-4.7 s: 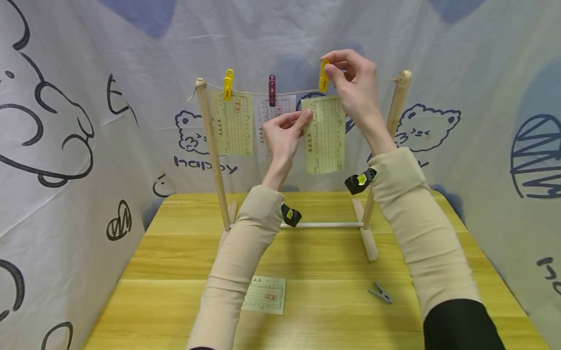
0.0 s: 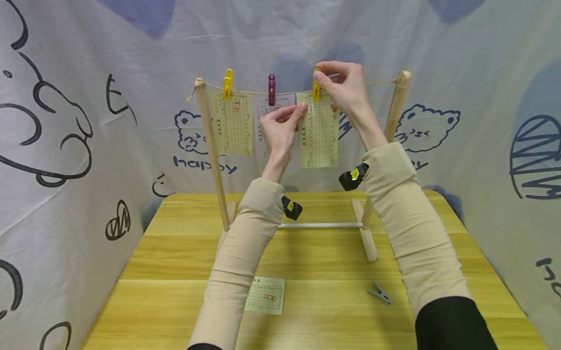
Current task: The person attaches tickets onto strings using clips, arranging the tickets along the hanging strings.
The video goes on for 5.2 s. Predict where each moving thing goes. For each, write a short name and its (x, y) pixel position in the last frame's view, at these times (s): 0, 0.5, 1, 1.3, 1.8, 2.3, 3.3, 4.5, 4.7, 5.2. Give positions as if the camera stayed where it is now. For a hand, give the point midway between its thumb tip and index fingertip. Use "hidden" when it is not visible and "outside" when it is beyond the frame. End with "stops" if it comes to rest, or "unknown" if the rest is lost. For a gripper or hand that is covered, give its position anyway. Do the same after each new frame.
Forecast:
left hand: (300, 108) (298, 110) (298, 113) (295, 118) (285, 133) (281, 153) (277, 227) (269, 269) (271, 267) (274, 263)
right hand: (310, 77) (310, 77) (311, 79) (313, 78) (318, 80) (322, 89) (341, 181) (359, 275) (360, 278) (351, 277)

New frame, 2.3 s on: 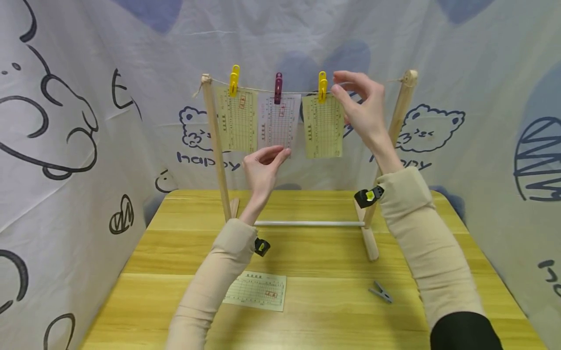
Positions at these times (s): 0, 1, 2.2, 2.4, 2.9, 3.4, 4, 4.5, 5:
pale yellow ticket with red stamp: (258, 291) (258, 291) (258, 289) (262, 286) (268, 282) stops
gray plastic clip: (381, 292) (381, 292) (381, 292) (383, 294) (373, 291) (368, 286) (367, 285) (363, 284) (362, 281)
left hand: (285, 150) (280, 224) (271, 266) (273, 265) (276, 261) stops
right hand: (329, 87) (345, 180) (361, 273) (362, 277) (352, 275) (348, 271) (349, 272) (349, 269) (351, 266)

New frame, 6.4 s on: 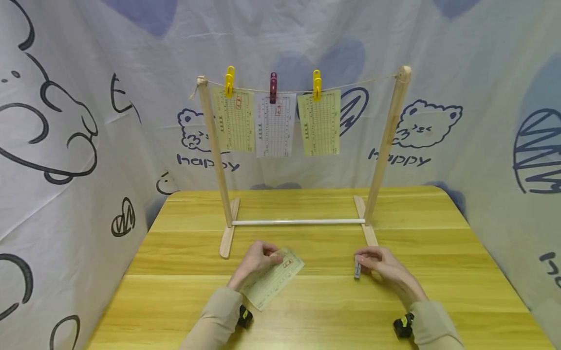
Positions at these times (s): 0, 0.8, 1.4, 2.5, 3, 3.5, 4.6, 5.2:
pale yellow ticket with red stamp: (273, 278) (287, 270) (296, 259) (319, 229) (328, 214) (331, 194) (350, 159) (355, 142)
gray plastic clip: (358, 268) (354, 256) (358, 244) (371, 195) (371, 177) (373, 159) (382, 121) (388, 97)
left hand: (280, 253) (283, 242) (289, 233) (306, 206) (313, 192) (317, 179) (332, 146) (336, 128)
right hand: (350, 252) (353, 246) (357, 235) (370, 188) (371, 172) (373, 155) (383, 118) (387, 93)

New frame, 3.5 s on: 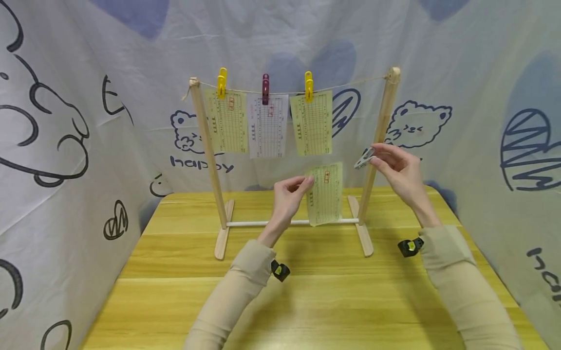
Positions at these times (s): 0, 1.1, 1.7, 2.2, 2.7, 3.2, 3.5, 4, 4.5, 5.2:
pale yellow ticket with red stamp: (324, 193) (342, 159) (347, 142) (355, 135) (357, 127) (358, 124) stops
gray plastic clip: (365, 158) (373, 121) (378, 97) (375, 84) (368, 76) (364, 72) (362, 73) (359, 72) (360, 73) (360, 79)
left hand: (310, 179) (324, 146) (328, 129) (334, 119) (335, 112) (336, 107) (335, 106) stops
right hand: (365, 155) (374, 118) (377, 94) (373, 81) (367, 72) (363, 67) (359, 67) (357, 67) stops

